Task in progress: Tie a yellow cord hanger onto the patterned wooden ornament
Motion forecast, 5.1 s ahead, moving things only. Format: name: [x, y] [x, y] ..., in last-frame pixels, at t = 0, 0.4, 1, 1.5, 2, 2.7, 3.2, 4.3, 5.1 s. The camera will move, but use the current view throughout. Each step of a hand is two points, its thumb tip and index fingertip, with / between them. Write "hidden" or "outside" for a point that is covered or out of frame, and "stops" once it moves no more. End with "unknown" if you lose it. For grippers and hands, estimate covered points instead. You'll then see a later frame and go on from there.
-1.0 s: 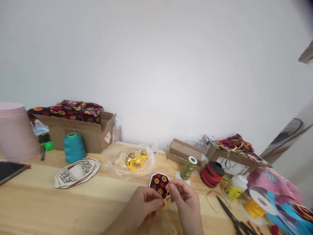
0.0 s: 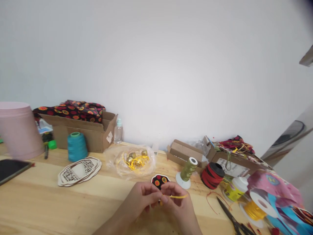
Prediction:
yellow cord: [171, 197] [167, 189] [162, 195] [163, 196] [165, 192] [165, 189] [158, 183] [165, 197] [158, 187]
patterned wooden ornament: [160, 183] [162, 189] [162, 183] [162, 183] [162, 184] [161, 195] [159, 192] [163, 199] [161, 196]
left hand: [164, 193]/[161, 200] [156, 179]/[159, 185] [159, 186]/[165, 189] [161, 187]/[169, 190] [163, 187]/[168, 190] [163, 191]/[162, 205] [156, 180]/[154, 195] [167, 194]/[168, 211] [159, 185]/[162, 197]
right hand: [163, 195]/[164, 190] [166, 189]/[167, 188] [156, 198]/[155, 195] [154, 197]/[154, 200] [164, 189]/[163, 192] [164, 189]/[160, 196] [165, 189]/[159, 189] [169, 191]/[167, 200] [162, 199]/[163, 190]

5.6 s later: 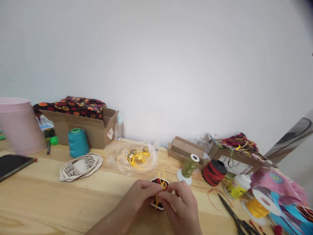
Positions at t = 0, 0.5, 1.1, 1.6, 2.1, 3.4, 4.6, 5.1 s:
yellow cord: [161, 185] [163, 185] [169, 191] [165, 193] [167, 189] [165, 186] [168, 191] [169, 189]
patterned wooden ornament: [159, 194] [158, 192] [158, 186] [157, 186] [158, 188] [158, 190] [158, 194] [156, 193]
left hand: [163, 186]/[162, 202] [165, 192]/[167, 204] [165, 196]/[169, 204] [167, 197]/[168, 203] [167, 195]/[169, 201] [166, 192]/[165, 206] [166, 194]/[166, 206] [164, 192]/[165, 201]
right hand: [164, 195]/[159, 197] [164, 192]/[164, 193] [165, 196]/[164, 193] [167, 190]/[165, 193] [167, 190]/[164, 192] [166, 191]/[165, 197] [168, 193]/[167, 198] [166, 192]/[165, 195]

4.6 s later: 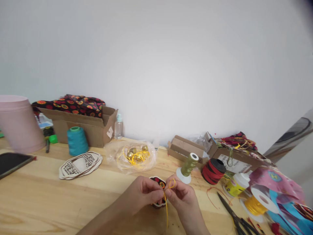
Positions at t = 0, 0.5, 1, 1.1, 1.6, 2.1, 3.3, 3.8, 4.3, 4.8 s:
yellow cord: [167, 189] [168, 187] [161, 181] [161, 182] [163, 189] [161, 182] [162, 188] [164, 191] [163, 187] [164, 191]
patterned wooden ornament: [157, 192] [156, 191] [154, 188] [154, 187] [155, 181] [156, 182] [154, 185] stops
left hand: [165, 192]/[166, 203] [164, 190]/[164, 199] [159, 179]/[160, 187] [158, 180]/[160, 189] [158, 190]/[160, 201] [158, 177]/[157, 183] [160, 185]/[159, 192] [159, 187]/[156, 197] [161, 181]/[162, 192] [160, 188]/[162, 198]
right hand: [167, 191]/[166, 196] [165, 190]/[164, 193] [163, 189]/[160, 191] [166, 188]/[163, 189] [168, 183]/[164, 182] [161, 188]/[156, 189] [159, 188]/[158, 184] [162, 189]/[158, 189] [163, 185]/[160, 188] [163, 187]/[160, 189]

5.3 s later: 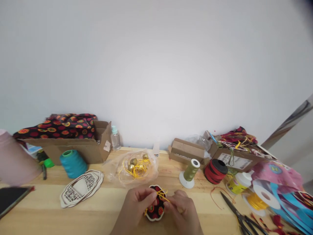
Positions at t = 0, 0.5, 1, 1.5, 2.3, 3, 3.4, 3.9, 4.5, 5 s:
yellow cord: [161, 196] [168, 212] [165, 203] [168, 205] [163, 193] [170, 198] [166, 200] [165, 199] [165, 195] [168, 197]
patterned wooden ornament: [155, 204] [158, 202] [158, 205] [158, 204] [154, 204] [158, 207] [157, 208] [158, 212] [156, 206] [157, 207]
left hand: [158, 192]/[158, 202] [165, 209]/[167, 223] [162, 198]/[162, 211] [166, 209]/[170, 218] [159, 195]/[161, 198] [166, 200]/[168, 205] [165, 200]/[166, 208] [163, 198]/[164, 205] [160, 194]/[163, 199] [165, 197]/[166, 202]
right hand: [166, 200]/[163, 208] [168, 193]/[166, 196] [167, 208]/[165, 209] [164, 199]/[164, 205] [164, 201]/[159, 199] [169, 197]/[165, 203] [164, 199]/[161, 203] [165, 195]/[164, 199] [163, 197]/[161, 203] [168, 201]/[163, 204]

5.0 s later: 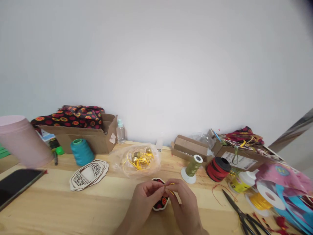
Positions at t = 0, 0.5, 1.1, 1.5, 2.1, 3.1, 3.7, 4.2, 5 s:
yellow cord: [170, 187] [165, 187] [171, 193] [168, 194] [169, 189] [170, 189] [163, 184] [154, 200] [163, 182]
left hand: [167, 188]/[168, 192] [165, 186]/[168, 190] [167, 191]/[169, 196] [166, 188]/[167, 196] [168, 191]/[170, 195] [169, 193]/[169, 195] [163, 187]/[164, 192] [167, 198]/[169, 204] [161, 184]/[164, 188]
right hand: [170, 191]/[165, 193] [169, 190]/[163, 189] [169, 183]/[169, 189] [171, 189]/[166, 187] [173, 191]/[168, 191] [172, 191]/[168, 193] [169, 192]/[165, 193] [165, 192]/[167, 196] [168, 185]/[163, 188]

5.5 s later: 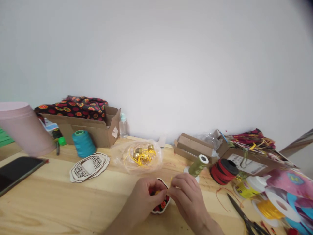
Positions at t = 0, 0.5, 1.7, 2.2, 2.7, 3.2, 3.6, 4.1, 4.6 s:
yellow cord: [171, 183] [170, 193] [171, 189] [171, 185] [173, 191] [171, 190] [170, 188] [169, 191] [177, 186]
patterned wooden ornament: [160, 197] [164, 201] [164, 206] [161, 200] [165, 206] [165, 209] [164, 209] [166, 209] [163, 207]
left hand: [169, 190]/[168, 195] [170, 193]/[171, 195] [170, 191]/[169, 197] [167, 189]/[169, 193] [172, 190]/[174, 197] [171, 191]/[173, 203] [169, 190]/[169, 200] [168, 189]/[168, 201] [172, 193]/[173, 202]
right hand: [170, 192]/[167, 194] [175, 192]/[172, 196] [171, 189]/[170, 198] [173, 188]/[170, 194] [175, 188]/[173, 194] [174, 188]/[174, 193] [176, 190]/[172, 194] [175, 194]/[170, 194] [178, 194]/[173, 194]

